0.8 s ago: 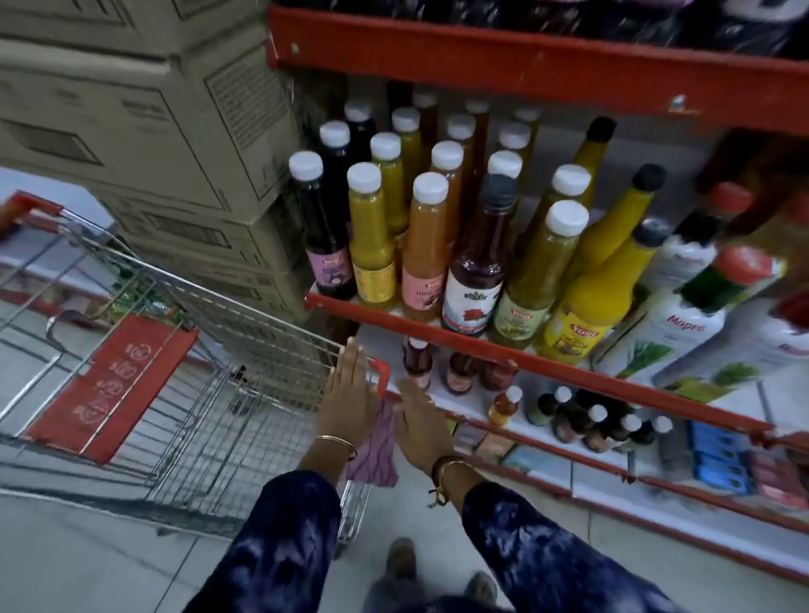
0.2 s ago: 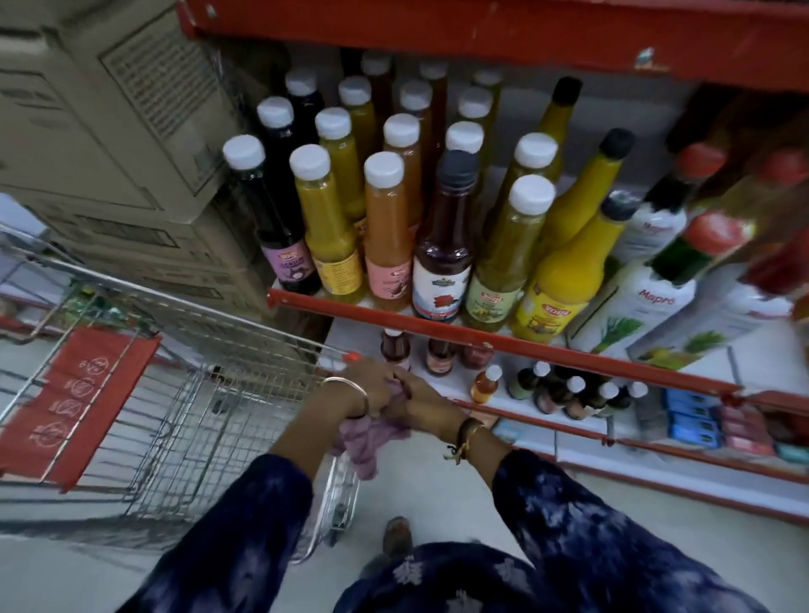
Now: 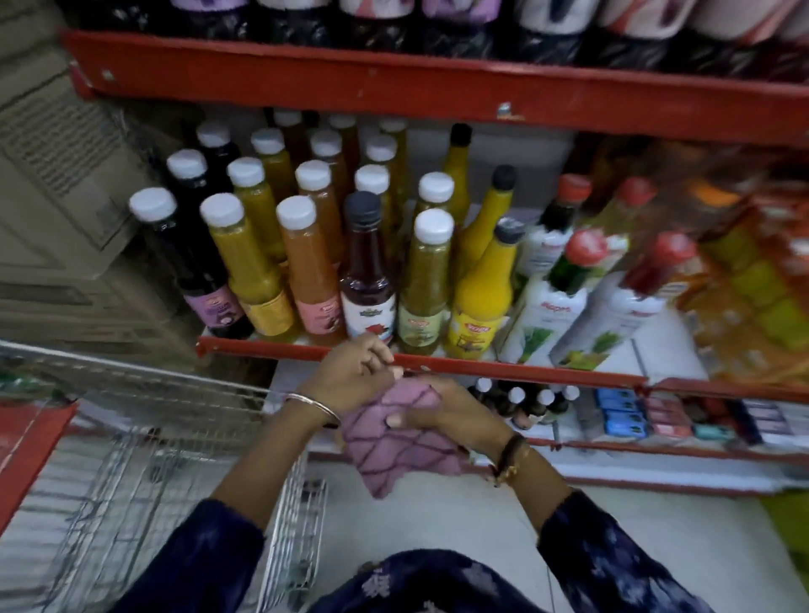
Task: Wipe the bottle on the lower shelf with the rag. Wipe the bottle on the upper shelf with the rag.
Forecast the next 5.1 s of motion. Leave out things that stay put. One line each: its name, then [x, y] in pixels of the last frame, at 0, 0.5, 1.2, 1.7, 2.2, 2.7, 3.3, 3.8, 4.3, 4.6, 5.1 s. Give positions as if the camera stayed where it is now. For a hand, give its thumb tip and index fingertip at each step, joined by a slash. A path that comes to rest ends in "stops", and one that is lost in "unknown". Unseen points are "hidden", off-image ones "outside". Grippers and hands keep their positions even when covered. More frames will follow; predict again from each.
pink checked rag: [394, 439] [654, 175] [511, 213] [607, 201] [597, 230] [629, 237] outside outside outside outside outside
left hand: [394, 376]/[389, 364] [510, 284]/[481, 242] [500, 279]/[484, 250] [578, 293]/[563, 232] [572, 291]/[563, 265] [560, 292]/[559, 273] outside outside outside outside outside
right hand: [391, 423]/[386, 397] [632, 192]/[633, 150] [540, 250]/[505, 228] [618, 238]/[595, 206] [613, 270]/[581, 243] [637, 281]/[600, 261] outside outside outside outside outside

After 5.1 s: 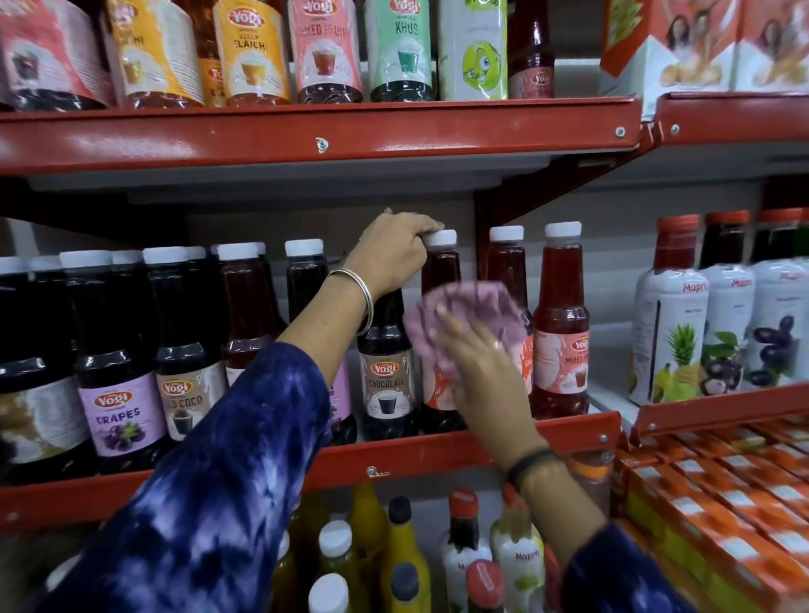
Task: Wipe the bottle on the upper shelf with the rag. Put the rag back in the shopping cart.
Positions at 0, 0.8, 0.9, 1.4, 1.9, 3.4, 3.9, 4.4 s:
pink checked rag: [465, 322] [528, 297] [532, 279] [613, 254] [587, 259] outside outside outside
left hand: [408, 238]/[437, 227] [484, 232]/[512, 224] [481, 234]/[511, 224] [533, 232]/[562, 222] [531, 239]/[565, 220] outside outside outside
right hand: [467, 383]/[435, 339] [515, 337]/[496, 297] [516, 328]/[494, 292] [589, 309]/[580, 261] [584, 307]/[569, 252] outside outside outside

